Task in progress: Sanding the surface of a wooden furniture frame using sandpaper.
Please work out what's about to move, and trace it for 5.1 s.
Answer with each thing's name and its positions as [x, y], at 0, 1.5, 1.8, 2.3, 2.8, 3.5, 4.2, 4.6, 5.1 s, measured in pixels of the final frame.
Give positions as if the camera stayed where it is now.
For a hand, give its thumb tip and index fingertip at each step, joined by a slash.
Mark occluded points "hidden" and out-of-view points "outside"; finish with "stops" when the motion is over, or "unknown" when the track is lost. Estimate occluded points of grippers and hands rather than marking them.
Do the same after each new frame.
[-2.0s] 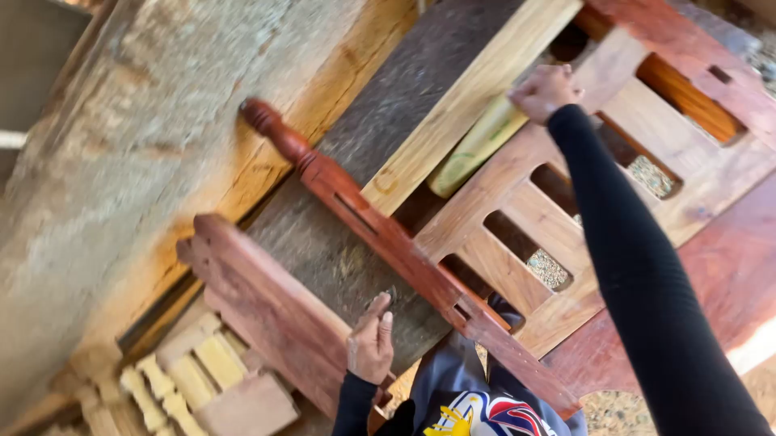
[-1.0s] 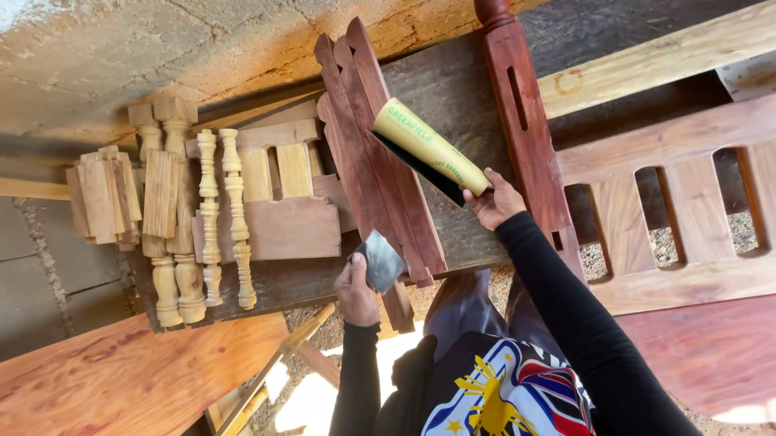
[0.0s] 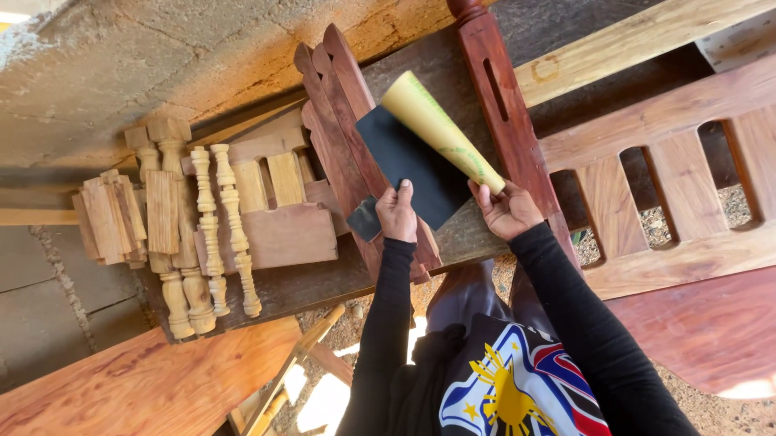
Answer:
rolled yellow-backed sandpaper sheet: [430, 148] [335, 209] stops
small dark folded sandpaper piece: [366, 219] [495, 255] [514, 214] [517, 207] [518, 202] [488, 145] [494, 124] [501, 132] [504, 157]
left hand: [403, 180]/[401, 205] [479, 228]/[494, 231] [510, 199]/[514, 187] [535, 189]/[532, 175] [545, 211]/[537, 192] [521, 150]/[519, 135] [532, 136]/[526, 117] [537, 145]/[535, 126] [537, 170]/[536, 152]
right hand: [500, 178]/[479, 175] [513, 265]/[510, 255] [551, 274]/[558, 262] [606, 342]/[643, 315] [683, 346]/[745, 360] [637, 329]/[623, 333] [626, 328]/[613, 337] stops

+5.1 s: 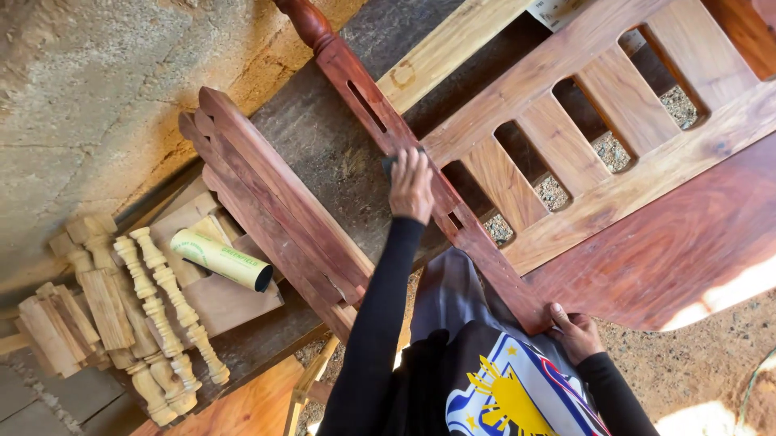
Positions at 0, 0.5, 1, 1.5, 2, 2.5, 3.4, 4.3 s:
small dark folded sandpaper piece: [395, 165] [404, 162] [427, 190] [420, 177] [439, 203] [450, 233] hidden hidden
left hand: [431, 170]/[424, 153] [440, 178]/[435, 158] [456, 198]/[452, 180] [455, 195]/[454, 181] [465, 232]/[468, 224] [460, 262]/[465, 256] [461, 265]/[456, 263] [462, 262]/[455, 258]
right hand: [556, 305]/[545, 309] [554, 307]/[544, 312] [549, 301]/[539, 306] [549, 301]/[540, 308] [542, 310]/[533, 315] [527, 325]/[526, 331] [508, 340]/[519, 336] [506, 339]/[518, 337]

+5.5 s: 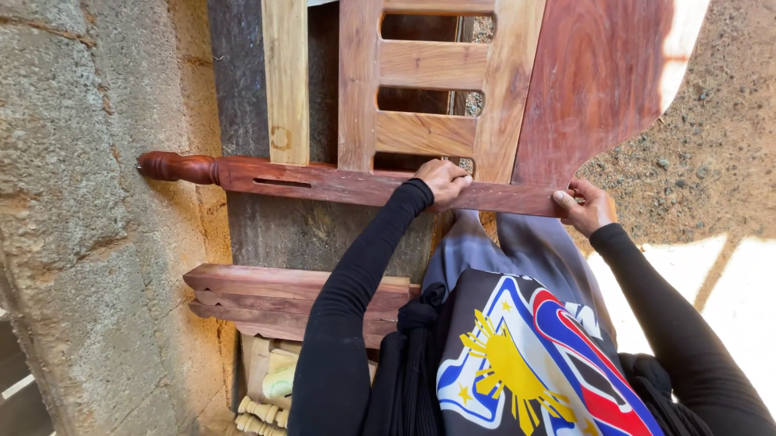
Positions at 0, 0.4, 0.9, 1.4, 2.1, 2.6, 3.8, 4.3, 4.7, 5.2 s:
small dark folded sandpaper piece: hidden hidden hidden hidden hidden hidden hidden hidden [377, 146] [410, 147]
left hand: [460, 181]/[452, 182] [457, 179]/[452, 181] [459, 176]/[447, 180] [437, 168]/[431, 172] [464, 172]/[451, 179] [453, 173]/[444, 182] [458, 169]/[450, 174] [429, 168]/[424, 173] [416, 129]/[406, 120] [435, 131]/[417, 117]
right hand: [556, 194]/[564, 183] [557, 193]/[563, 181] [559, 192]/[564, 181] [559, 192]/[568, 182] [558, 191]/[567, 178] [560, 192]/[571, 180] [566, 190]/[575, 179] [570, 185]/[577, 173] [602, 156]/[612, 162] [613, 133]/[625, 123]

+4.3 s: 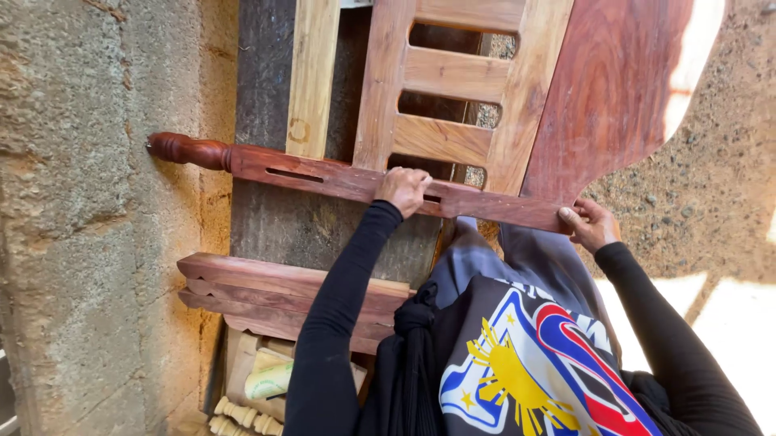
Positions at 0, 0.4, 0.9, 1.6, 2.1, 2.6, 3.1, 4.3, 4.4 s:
small dark folded sandpaper piece: hidden [387, 152] [419, 156] [371, 129] [377, 142] [416, 152] [397, 145] [434, 137] [427, 136]
left hand: [435, 179]/[429, 183] [426, 140]/[418, 130] [444, 144]/[429, 128] [398, 121]/[381, 112] [412, 124]/[396, 116] [433, 133]/[416, 119] [413, 120]/[396, 113] [452, 117]/[439, 106] [447, 114]/[435, 101]
right hand: [563, 210]/[570, 200] [594, 186]/[603, 192] [605, 167]/[616, 158] [613, 134]/[619, 124] [615, 134]/[602, 132] [607, 141]/[599, 139] [609, 137]/[598, 135] [618, 138]/[604, 137] [618, 136]/[607, 136]

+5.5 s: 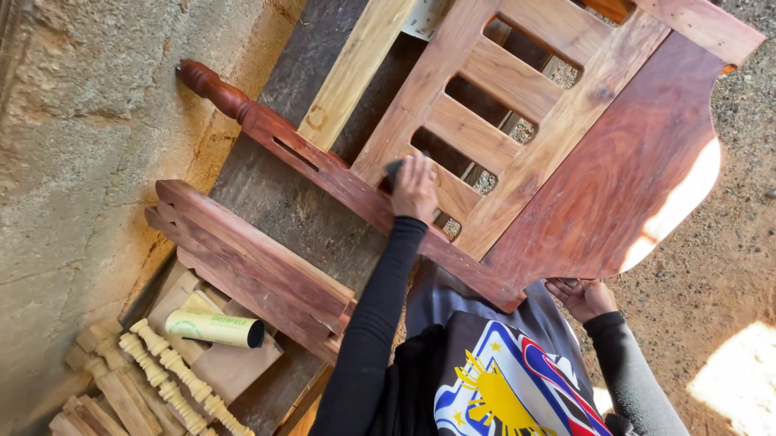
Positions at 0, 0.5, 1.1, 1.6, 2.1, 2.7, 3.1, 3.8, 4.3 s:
small dark folded sandpaper piece: [399, 172] [372, 162] [421, 185] [424, 205] [434, 199] [405, 189] [422, 215] [397, 189] [413, 201]
left hand: [433, 176]/[430, 159] [410, 164]/[403, 146] [454, 184]/[446, 165] [448, 196]/[441, 182] [456, 194]/[451, 177] [433, 184]/[425, 169] [446, 206]/[433, 190] [422, 179]/[404, 166] [441, 187]/[421, 172]
right hand: [577, 267]/[558, 261] [586, 273]/[565, 274] [605, 249]/[612, 245] [547, 215]/[563, 219] [546, 222]/[555, 232] [544, 234]/[555, 242] [542, 238]/[550, 246] [548, 242]/[548, 243] [553, 244]/[546, 243]

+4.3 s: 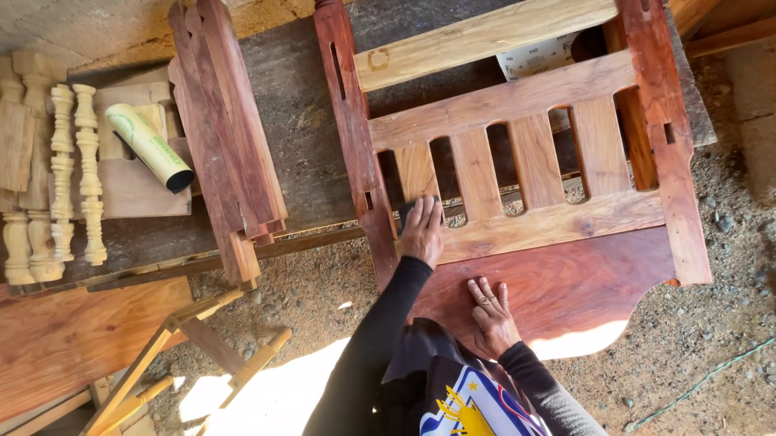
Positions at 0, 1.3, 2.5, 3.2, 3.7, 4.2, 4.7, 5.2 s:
small dark folded sandpaper piece: [412, 212] [410, 190] [414, 184] [407, 170] [411, 181] [412, 164] stops
left hand: [440, 220]/[436, 197] [442, 192]/[436, 175] [441, 188]/[435, 172] [440, 176]/[432, 160] [442, 181]/[436, 166] [443, 165]/[437, 152] stops
right hand: [483, 324]/[480, 320] [489, 324]/[468, 293] [488, 324]/[468, 295] [558, 340]/[573, 325] [576, 329]/[581, 338] [578, 326]/[585, 333] [580, 322]/[588, 334] [583, 321]/[588, 327]

